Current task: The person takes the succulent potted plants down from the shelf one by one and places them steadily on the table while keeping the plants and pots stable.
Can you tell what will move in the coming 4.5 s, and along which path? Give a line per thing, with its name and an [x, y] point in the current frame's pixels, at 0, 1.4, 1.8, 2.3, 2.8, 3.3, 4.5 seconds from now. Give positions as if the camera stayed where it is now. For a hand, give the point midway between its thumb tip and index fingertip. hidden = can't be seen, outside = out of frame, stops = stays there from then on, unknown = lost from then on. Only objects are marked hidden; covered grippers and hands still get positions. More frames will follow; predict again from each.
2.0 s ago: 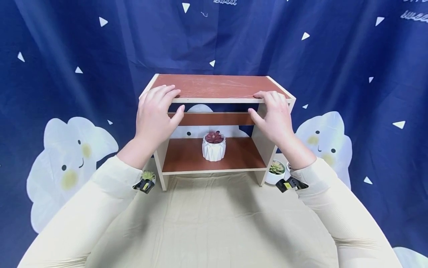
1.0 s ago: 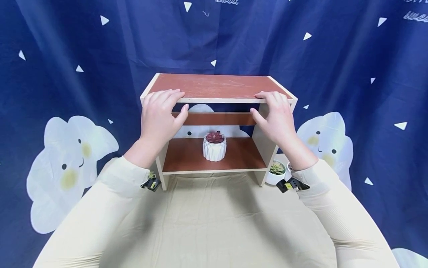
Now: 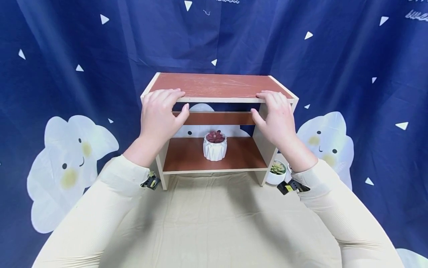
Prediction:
right hand: [255, 101] [253, 112] [252, 116] [246, 122] [241, 129] [238, 133] [231, 136]

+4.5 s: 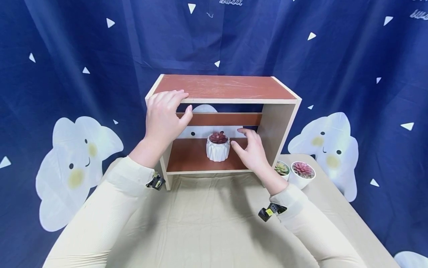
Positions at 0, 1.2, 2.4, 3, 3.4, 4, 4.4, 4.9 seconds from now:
right hand: [234, 136] [226, 138] [221, 139] [218, 141] [216, 141] [217, 142] [217, 143] [218, 146]

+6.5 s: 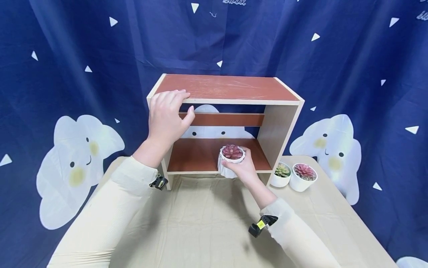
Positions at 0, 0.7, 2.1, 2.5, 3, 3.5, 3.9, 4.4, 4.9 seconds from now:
red succulent in ribbed white pot: [231, 161] [239, 161] [272, 166] [280, 169] [290, 172] [293, 176] [293, 180] [293, 183] [292, 185]
right hand: [230, 155] [239, 155] [271, 159] [280, 163] [287, 167] [290, 171] [291, 175] [292, 177] [291, 181]

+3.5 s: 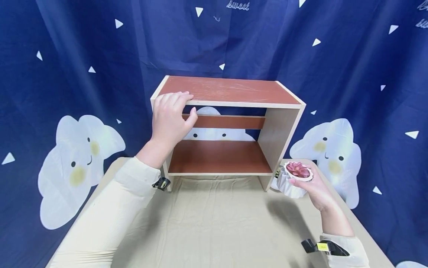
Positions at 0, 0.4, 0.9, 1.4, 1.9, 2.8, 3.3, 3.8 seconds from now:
red succulent in ribbed white pot: [294, 179] [294, 182] [293, 186] [292, 188] [290, 191] [290, 194] stops
right hand: [291, 173] [292, 178] [293, 180] [292, 183] [292, 187] [291, 190] [287, 191] [286, 192]

